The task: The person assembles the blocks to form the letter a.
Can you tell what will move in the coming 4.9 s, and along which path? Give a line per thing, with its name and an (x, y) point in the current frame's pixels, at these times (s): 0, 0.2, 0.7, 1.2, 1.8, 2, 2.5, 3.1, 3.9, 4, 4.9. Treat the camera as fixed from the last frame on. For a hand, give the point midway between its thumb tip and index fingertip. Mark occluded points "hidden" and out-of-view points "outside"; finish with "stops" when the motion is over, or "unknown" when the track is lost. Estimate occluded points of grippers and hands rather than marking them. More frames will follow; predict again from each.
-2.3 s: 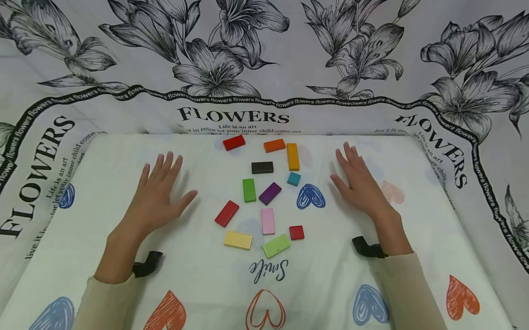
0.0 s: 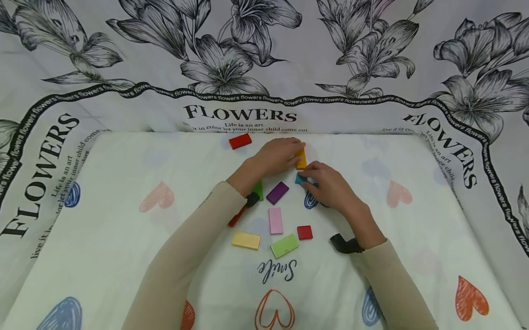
left hand: (297, 153) (299, 153) (297, 158) (297, 159) (297, 160) (297, 160) (296, 160) (295, 157) (278, 151) (277, 151) (281, 144)
right hand: (294, 181) (296, 181) (295, 182) (294, 183) (294, 180) (294, 179) (295, 180) (296, 177) (292, 172) stops

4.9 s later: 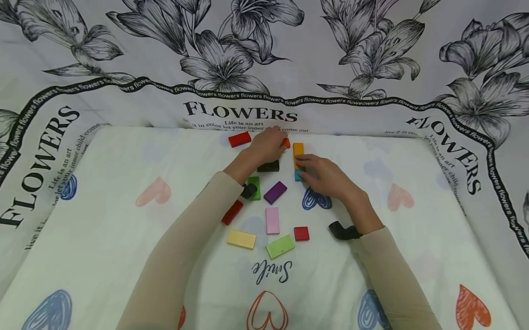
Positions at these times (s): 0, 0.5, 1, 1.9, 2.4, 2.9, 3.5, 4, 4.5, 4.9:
red rectangular block: (240, 139) (240, 139) (240, 139) (240, 139) (242, 139) (245, 139) (245, 140) (255, 142) (263, 145) (265, 145)
left hand: (281, 144) (282, 145) (284, 146) (281, 143) (256, 139) (240, 139) (240, 140) (251, 144) (259, 146) (261, 145)

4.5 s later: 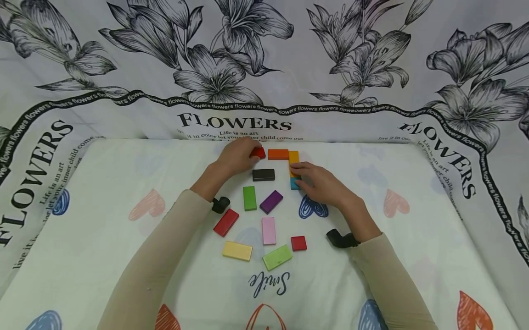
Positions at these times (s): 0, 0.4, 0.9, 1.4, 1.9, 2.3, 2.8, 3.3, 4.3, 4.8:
left hand: (253, 154) (256, 154) (256, 155) (257, 156) (256, 156) (256, 156) (253, 152) (254, 170) (264, 200) (267, 205)

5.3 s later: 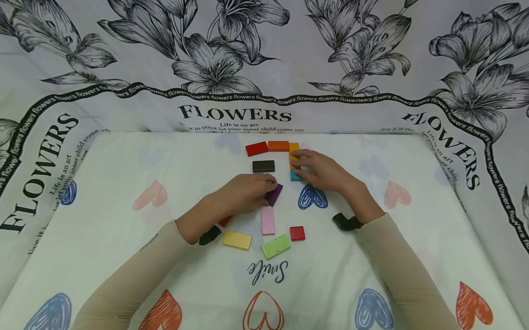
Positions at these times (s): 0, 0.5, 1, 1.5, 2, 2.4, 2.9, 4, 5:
purple rectangular block: (274, 194) (284, 194) (294, 197) (297, 197) (300, 194) (300, 194) (300, 193) (297, 189) (297, 189)
left hand: (268, 198) (279, 196) (290, 200) (291, 200) (292, 199) (293, 197) (293, 197) (272, 175) (265, 166)

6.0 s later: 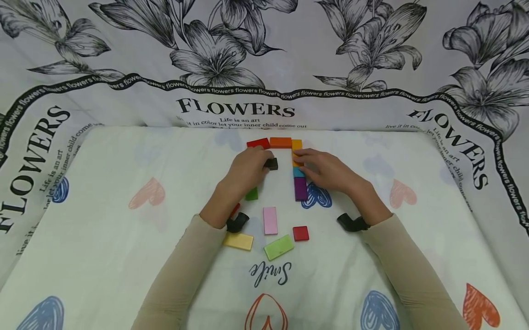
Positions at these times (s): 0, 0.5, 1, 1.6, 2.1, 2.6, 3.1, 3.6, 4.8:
black rectangular block: (271, 164) (277, 165) (283, 171) (287, 172) (288, 172) (287, 172) (288, 172) (282, 172) (282, 172)
left hand: (265, 166) (270, 167) (277, 172) (280, 174) (281, 174) (282, 174) (284, 173) (268, 158) (248, 185)

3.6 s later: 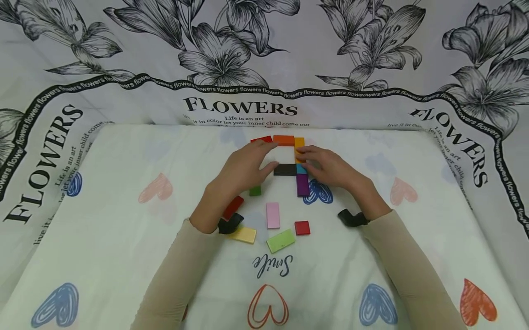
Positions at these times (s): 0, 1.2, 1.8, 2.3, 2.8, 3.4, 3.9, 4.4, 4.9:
green rectangular block: (255, 191) (255, 182) (256, 182) (259, 179) (262, 173) stops
left hand: (272, 155) (252, 181) (255, 183) (253, 182) (258, 173) stops

